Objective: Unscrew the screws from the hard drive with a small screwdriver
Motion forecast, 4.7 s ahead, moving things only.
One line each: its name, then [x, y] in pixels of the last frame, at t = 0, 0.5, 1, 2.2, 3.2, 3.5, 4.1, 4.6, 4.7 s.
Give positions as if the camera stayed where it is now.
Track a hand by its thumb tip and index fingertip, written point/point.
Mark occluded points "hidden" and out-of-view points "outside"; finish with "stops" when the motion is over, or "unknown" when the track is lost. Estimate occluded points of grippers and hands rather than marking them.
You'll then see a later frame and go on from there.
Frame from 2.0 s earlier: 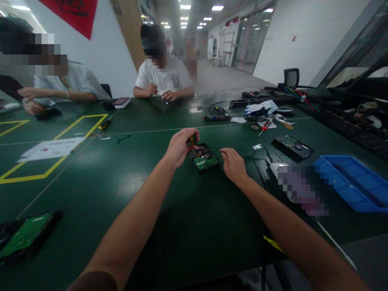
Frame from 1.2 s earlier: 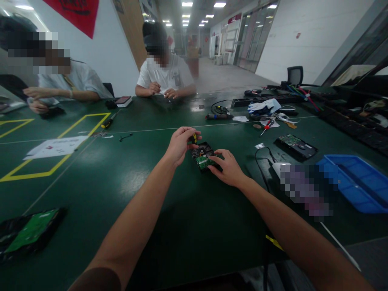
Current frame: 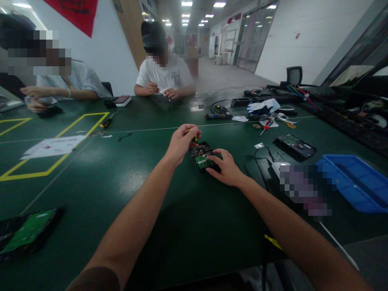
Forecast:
left hand: [199, 129]/[198, 129] [201, 131]/[200, 128] [201, 132]/[201, 128] [201, 138]/[206, 127] [201, 138]/[207, 127] [202, 138]/[207, 127] [190, 152]/[191, 154] [201, 147]/[192, 156] [201, 146]/[192, 156]
right hand: [209, 169]/[207, 158] [209, 169]/[208, 157] [209, 169]/[208, 155] [235, 152]/[232, 151] [229, 157]/[228, 157] [229, 155]/[229, 157] [226, 158]/[222, 157] [219, 166]/[216, 167] [217, 169]/[213, 170]

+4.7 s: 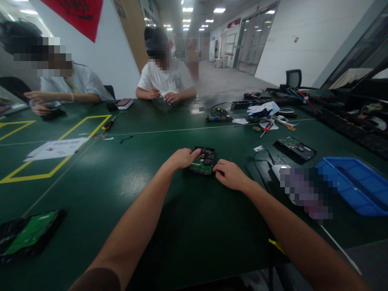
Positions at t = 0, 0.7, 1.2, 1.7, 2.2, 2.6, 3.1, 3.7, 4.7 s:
black hard drive with green circuit board: [202, 161] [203, 165] [201, 166] [199, 167] [199, 168] [200, 168] [199, 168] [199, 168] [204, 165]
left hand: [201, 149]/[193, 158] [201, 155]/[199, 158] [193, 158]/[188, 165] [189, 160]/[187, 166] [187, 162]/[185, 168] [189, 162]/[186, 168] [187, 163]/[186, 168] [190, 162]/[186, 169] [194, 158]/[187, 167]
right hand: [217, 171]/[214, 173] [215, 164]/[214, 164] [214, 161]/[212, 160] [194, 162]/[194, 162] [192, 162]/[192, 162] [198, 159]/[197, 160] [193, 162]/[192, 163] [197, 159]/[196, 159] [213, 158]/[224, 150]

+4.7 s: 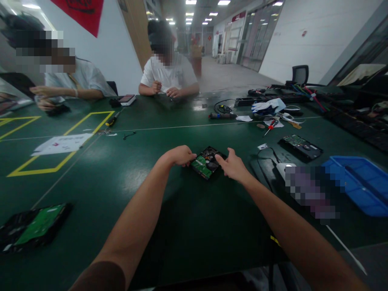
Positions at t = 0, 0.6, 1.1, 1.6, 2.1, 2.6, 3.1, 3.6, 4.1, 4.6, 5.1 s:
small black and yellow screwdriver: hidden hidden [185, 133] [191, 136] [194, 136] [194, 137] [195, 138] [195, 137] [198, 140] stops
left hand: [197, 156]/[190, 165] [203, 157]/[195, 166] [192, 137]/[195, 125] [196, 137]/[198, 127] [198, 140]/[201, 130] [199, 141]/[202, 131] [200, 142]/[203, 133] [200, 142]/[203, 133] [205, 140]/[208, 137] [202, 136]/[204, 136] [202, 133]/[206, 135]
right hand: [216, 156]/[227, 148] [213, 161]/[215, 153] [211, 164]/[214, 152] [212, 163]/[216, 151] [212, 161]/[216, 151] stops

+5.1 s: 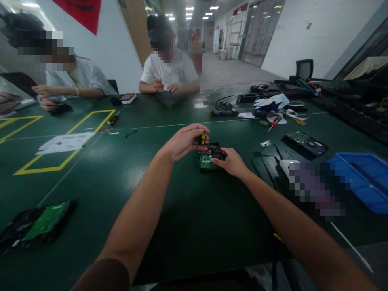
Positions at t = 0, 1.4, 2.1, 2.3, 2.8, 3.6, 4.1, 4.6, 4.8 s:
left hand: [205, 130]/[209, 132] [202, 127]/[205, 130] [202, 128]/[205, 131] [203, 129]/[205, 132] [203, 129]/[205, 133] [208, 135]/[209, 138] [210, 137]/[205, 138] [208, 134]/[211, 137] [209, 133]/[212, 137]

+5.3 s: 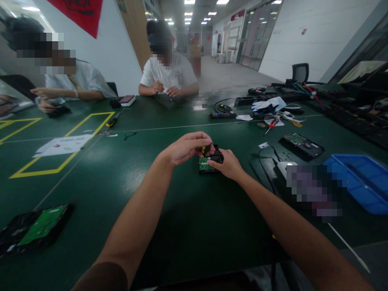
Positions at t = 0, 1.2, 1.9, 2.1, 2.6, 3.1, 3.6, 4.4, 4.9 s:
small black and yellow screwdriver: [203, 150] [202, 146] [201, 146] [201, 146] [201, 146] [201, 145] stops
left hand: [212, 140]/[212, 143] [206, 136]/[206, 139] [206, 135]/[206, 138] [206, 135]/[205, 138] [205, 135]/[205, 137] [204, 134]/[204, 137] [204, 134]/[204, 137] [202, 132]/[205, 135] [206, 132]/[210, 135]
right hand: [210, 161]/[215, 152] [211, 161]/[219, 151] [213, 161]/[217, 162] [213, 161]/[216, 161] [213, 161]/[216, 160] [215, 163]/[210, 159] [212, 164]/[209, 157] [210, 162]/[218, 145] [211, 162]/[218, 145]

